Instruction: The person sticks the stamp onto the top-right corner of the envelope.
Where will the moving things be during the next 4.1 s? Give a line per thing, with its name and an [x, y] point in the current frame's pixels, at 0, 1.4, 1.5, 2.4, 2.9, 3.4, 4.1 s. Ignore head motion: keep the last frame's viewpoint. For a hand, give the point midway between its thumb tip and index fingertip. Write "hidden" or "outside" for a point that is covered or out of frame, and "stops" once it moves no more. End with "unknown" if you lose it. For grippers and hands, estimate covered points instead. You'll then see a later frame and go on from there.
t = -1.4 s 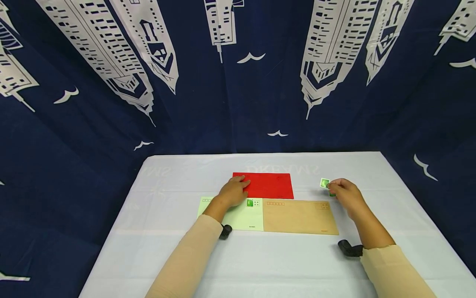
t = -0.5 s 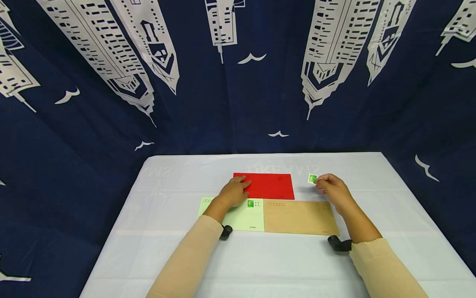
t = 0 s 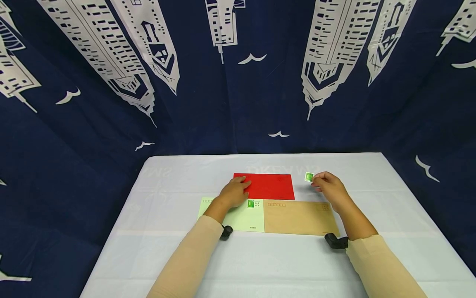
green postage stamp: [309, 177] [300, 175] [299, 175] [292, 178] [288, 179] [285, 179] [283, 178]
right hand: [318, 178] [309, 177] [308, 177] [302, 179] [297, 180] [295, 180] [291, 179]

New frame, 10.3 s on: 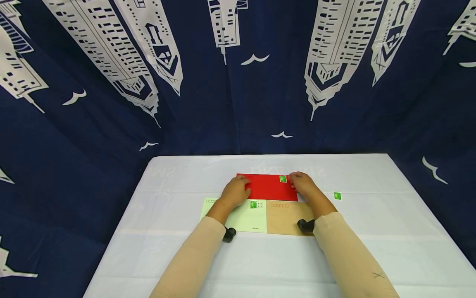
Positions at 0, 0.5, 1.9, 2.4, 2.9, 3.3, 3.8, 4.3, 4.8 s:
left hand: [255, 185] [255, 179] [261, 170] [266, 176] [273, 183] [278, 189] [282, 196] [286, 203] [291, 212]
right hand: [295, 176] [297, 175] [309, 170] [312, 171] [320, 173] [326, 174] [334, 176] [341, 181] [345, 185]

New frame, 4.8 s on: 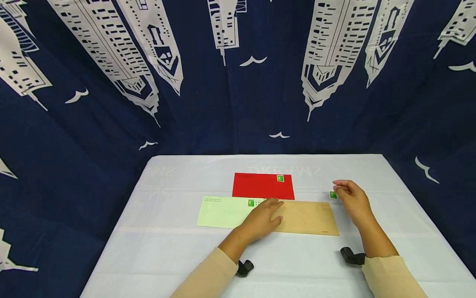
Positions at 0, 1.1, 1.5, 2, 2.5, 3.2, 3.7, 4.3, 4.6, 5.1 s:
left hand: [288, 210] [290, 218] [291, 220] stops
right hand: [341, 184] [346, 193] [345, 194] [345, 194] [343, 195] stops

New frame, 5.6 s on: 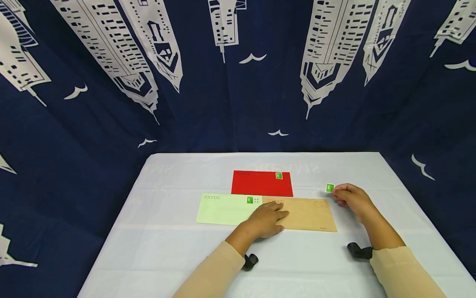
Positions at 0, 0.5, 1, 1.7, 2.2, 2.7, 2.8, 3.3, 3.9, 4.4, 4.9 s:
green postage stamp: [330, 188] [327, 193] [325, 197] [322, 200] [319, 202] [319, 203] [319, 203] [317, 203] [317, 203] [317, 203] hidden
right hand: [336, 191] [335, 196] [333, 199] [331, 204] [329, 205] stops

